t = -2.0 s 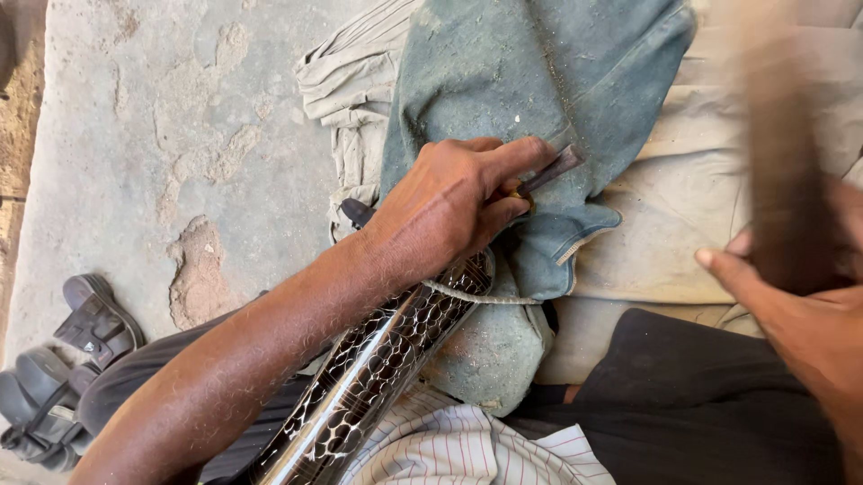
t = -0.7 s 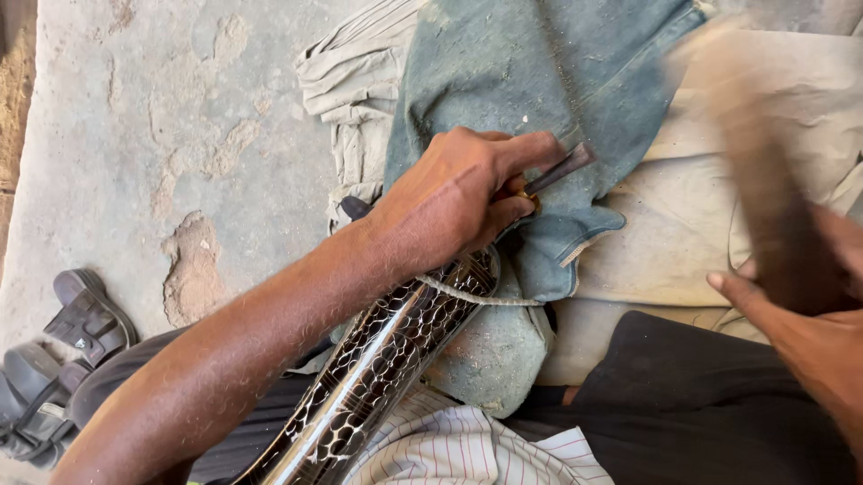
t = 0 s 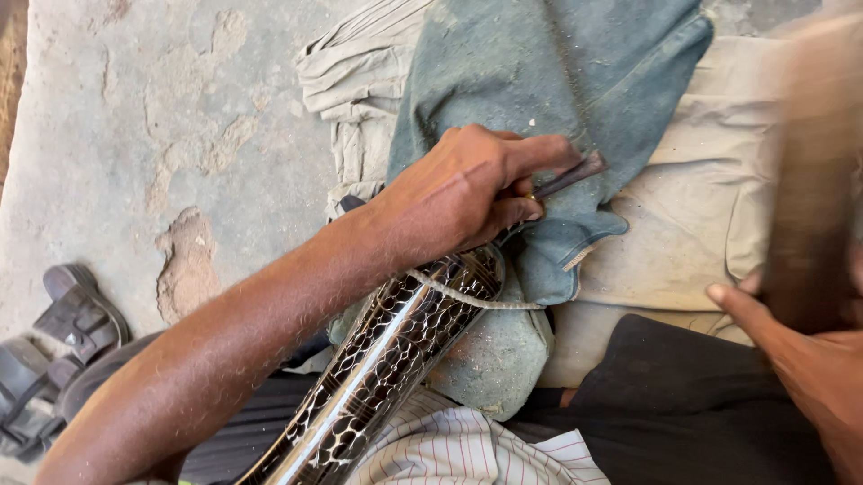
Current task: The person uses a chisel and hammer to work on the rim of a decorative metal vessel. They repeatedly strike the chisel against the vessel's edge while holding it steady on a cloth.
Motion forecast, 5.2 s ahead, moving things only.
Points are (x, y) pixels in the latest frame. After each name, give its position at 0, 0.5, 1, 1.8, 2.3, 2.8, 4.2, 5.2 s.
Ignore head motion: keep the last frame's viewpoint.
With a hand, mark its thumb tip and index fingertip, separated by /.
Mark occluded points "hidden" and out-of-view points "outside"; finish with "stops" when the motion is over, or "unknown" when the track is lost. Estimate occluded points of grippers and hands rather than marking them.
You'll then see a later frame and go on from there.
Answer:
small metal chisel: (570, 176) (574, 183) (561, 180) (572, 180) (367, 144) hidden (247, 281) (513, 134)
flat wooden mallet stick: (817, 189) (802, 192) (808, 308) (825, 307) (835, 272) hidden outside (787, 234)
black patterned metal vase: (375, 366) (375, 366) (375, 366) (375, 366) (375, 366) (380, 353) (402, 339) (402, 339)
left hand: (543, 209)/(571, 160) (542, 212)/(586, 162) (542, 211)/(557, 171) (536, 212)/(571, 164) (393, 175)/(382, 160) (329, 351)/(368, 346) (244, 301)/(263, 277) (501, 186)/(519, 117)
right hand: (727, 293)/(750, 254) (704, 294)/(742, 240) (734, 286)/(758, 271) (738, 310)/(769, 287) (823, 233)/(843, 201) (855, 210)/(831, 193) outside/(840, 230) (712, 243)/(750, 213)

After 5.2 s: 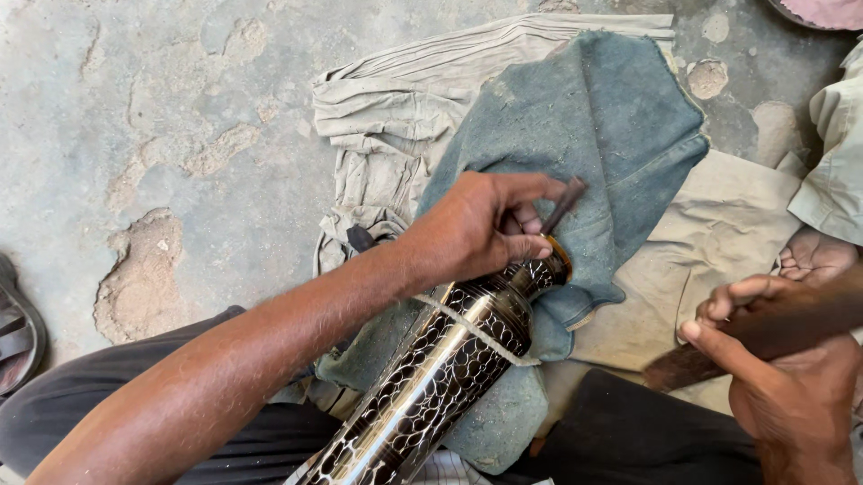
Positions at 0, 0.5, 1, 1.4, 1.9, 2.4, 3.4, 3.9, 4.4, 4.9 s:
flat wooden mallet stick: (775, 327) (791, 187) (725, 223) (808, 235) (817, 245) (810, 205) (823, 269) (822, 179) (714, 206) (709, 204)
left hand: (545, 251)/(568, 193) (556, 255)/(583, 194) (551, 254)/(582, 197) (549, 251)/(583, 198) (549, 251)/(582, 201) (545, 253)/(585, 201) (556, 238)/(582, 196) (551, 241)/(569, 201) (548, 239)/(576, 189) (548, 243)/(576, 191)
right hand: (712, 325)/(746, 306) (733, 279)/(732, 241) (732, 284)/(745, 254) (730, 290)/(739, 250) (735, 288)/(749, 247) (744, 287)/(775, 254) (738, 293)/(767, 250) (773, 276)/(786, 262) (758, 255)/(764, 232) (754, 268)/(753, 238)

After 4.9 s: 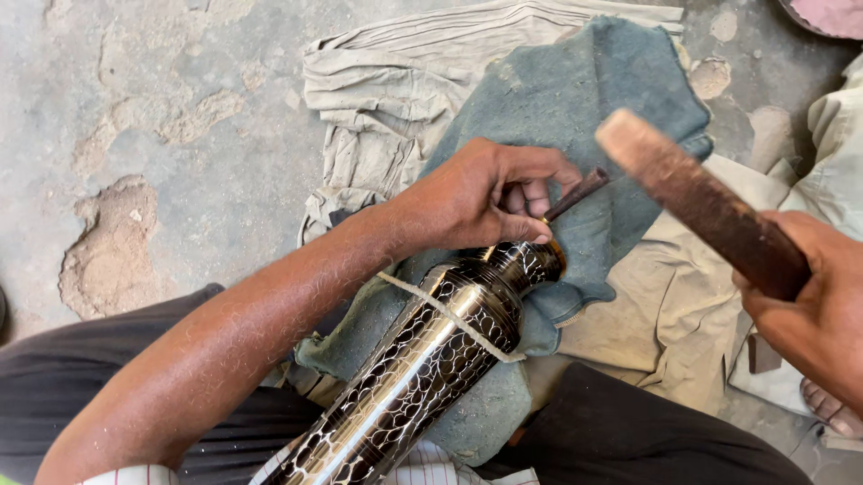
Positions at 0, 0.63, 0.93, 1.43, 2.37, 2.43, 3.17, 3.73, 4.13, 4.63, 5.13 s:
small metal chisel: (574, 197) (574, 202) (574, 197) (573, 198) (572, 199) (568, 199) (598, 216) (598, 217) (600, 217) (602, 216) (595, 216)
flat wooden mallet stick: (708, 209) (711, 212) (827, 182) (772, 177) (837, 239) (832, 244) (847, 206) (751, 227) (762, 228) (742, 246) (755, 224)
left hand: (546, 241)/(580, 188) (549, 242)/(587, 186) (547, 240)/(583, 181) (546, 238)/(582, 178) (546, 238)/(583, 177) (545, 237)/(581, 178) (571, 252)/(596, 202) (572, 255)/(606, 193) stops
right hand: (746, 276)/(749, 246) (751, 289)/(749, 258) (761, 274)/(778, 229) (755, 271)/(759, 256) (762, 268)/(782, 248) (758, 272)/(777, 253) (769, 297)/(793, 277) (761, 304)/(770, 279) (757, 317)/(754, 291) (753, 304)/(759, 301) (753, 306)/(757, 298)

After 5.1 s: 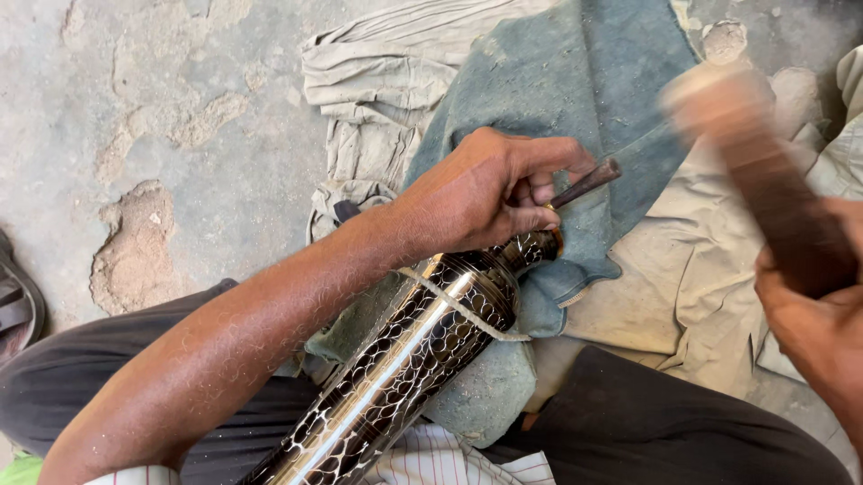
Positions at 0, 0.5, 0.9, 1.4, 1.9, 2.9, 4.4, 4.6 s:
small metal chisel: (584, 186) (579, 184) (603, 185) (612, 212) (612, 218) (610, 226) (590, 187) (592, 190)
flat wooden mallet stick: (769, 189) (832, 168) (845, 250) (809, 283) (739, 274) (808, 310) (798, 356) (789, 348)
left hand: (559, 227)/(590, 166) (557, 227)/(582, 169) (572, 225)/(610, 171) (573, 235)/(604, 197) (572, 242)/(619, 198) (581, 250)/(633, 205) (560, 226)/(593, 171) (564, 225)/(601, 170)
right hand: (770, 276)/(773, 267) (772, 269)/(783, 265) (757, 284)/(780, 267) (721, 344)/(749, 315) (708, 352)/(736, 341) (716, 367)/(737, 347) (749, 309)/(774, 328) (760, 294)/(785, 312)

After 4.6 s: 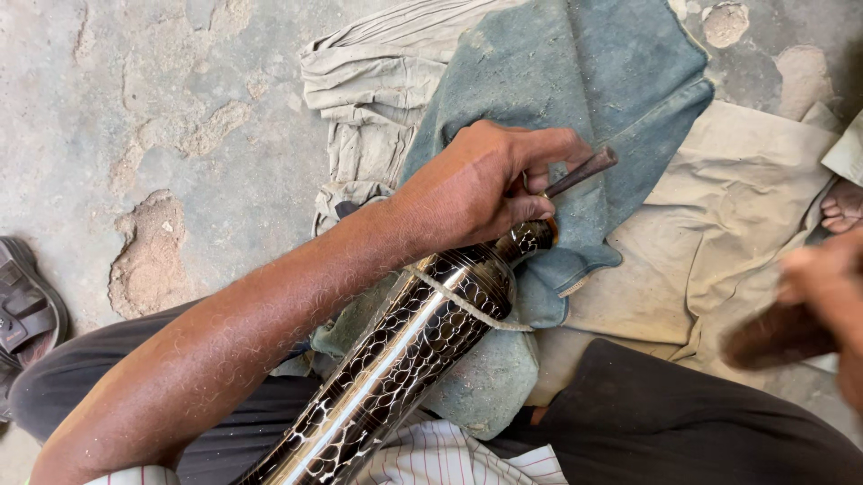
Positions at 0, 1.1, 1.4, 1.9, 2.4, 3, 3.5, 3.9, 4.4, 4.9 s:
small metal chisel: (578, 175) (611, 218) (614, 225) (613, 221) (615, 221) (613, 224) (623, 234) (497, 141) (617, 235) (624, 248)
flat wooden mallet stick: (796, 330) (769, 393) (782, 318) (725, 297) (734, 298) (686, 306) (687, 304) (653, 385) (727, 437) (728, 421)
left hand: (553, 212)/(585, 155) (583, 245)/(642, 199) (582, 243)/(640, 205) (585, 239)/(634, 203) (583, 238)/(644, 204) (589, 236)/(647, 207) (607, 240)/(663, 215) (503, 187)/(507, 163) (592, 250)/(635, 229) (611, 232)/(649, 232)
right hand: (764, 276)/(791, 293) (699, 386)/(738, 340) (685, 375)/(723, 341) (685, 357)/(721, 331) (673, 359)/(699, 348) (680, 360)/(716, 346) (668, 369)/(707, 349) (626, 411)/(628, 368) (674, 398)/(697, 371) (665, 404)/(681, 379)

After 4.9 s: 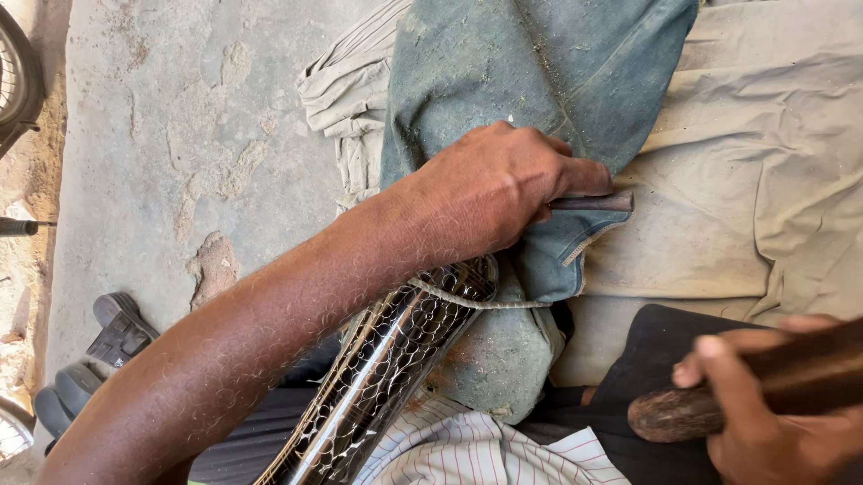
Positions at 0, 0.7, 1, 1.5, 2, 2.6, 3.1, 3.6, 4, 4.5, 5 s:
small metal chisel: (589, 203) (549, 187) (542, 174) (551, 182) (550, 184) (550, 182) (549, 180) (545, 179) (544, 177) (538, 180) (533, 156)
flat wooden mallet stick: (769, 377) (772, 335) (774, 203) (801, 181) (720, 212) (714, 214) (795, 192) (713, 206) (788, 188) (841, 248) (823, 196)
left hand: (569, 189)/(616, 179) (516, 213)/(563, 159) (515, 212)/(562, 153) (517, 210)/(570, 159) (514, 215)/(564, 164) (514, 217)/(570, 166) (519, 209)/(572, 152) (511, 212)/(566, 158) (507, 212)/(562, 154) (508, 211)/(558, 162) (505, 190)/(518, 144)
right hand: (694, 366)/(706, 336) (699, 348)/(736, 296) (733, 296)/(755, 251) (708, 281)/(724, 235) (703, 273)/(725, 229) (698, 273)/(718, 234) (697, 267)/(718, 233) (711, 265)/(729, 232) (711, 264)/(734, 238) (715, 261)/(749, 230) (722, 291)/(744, 250)

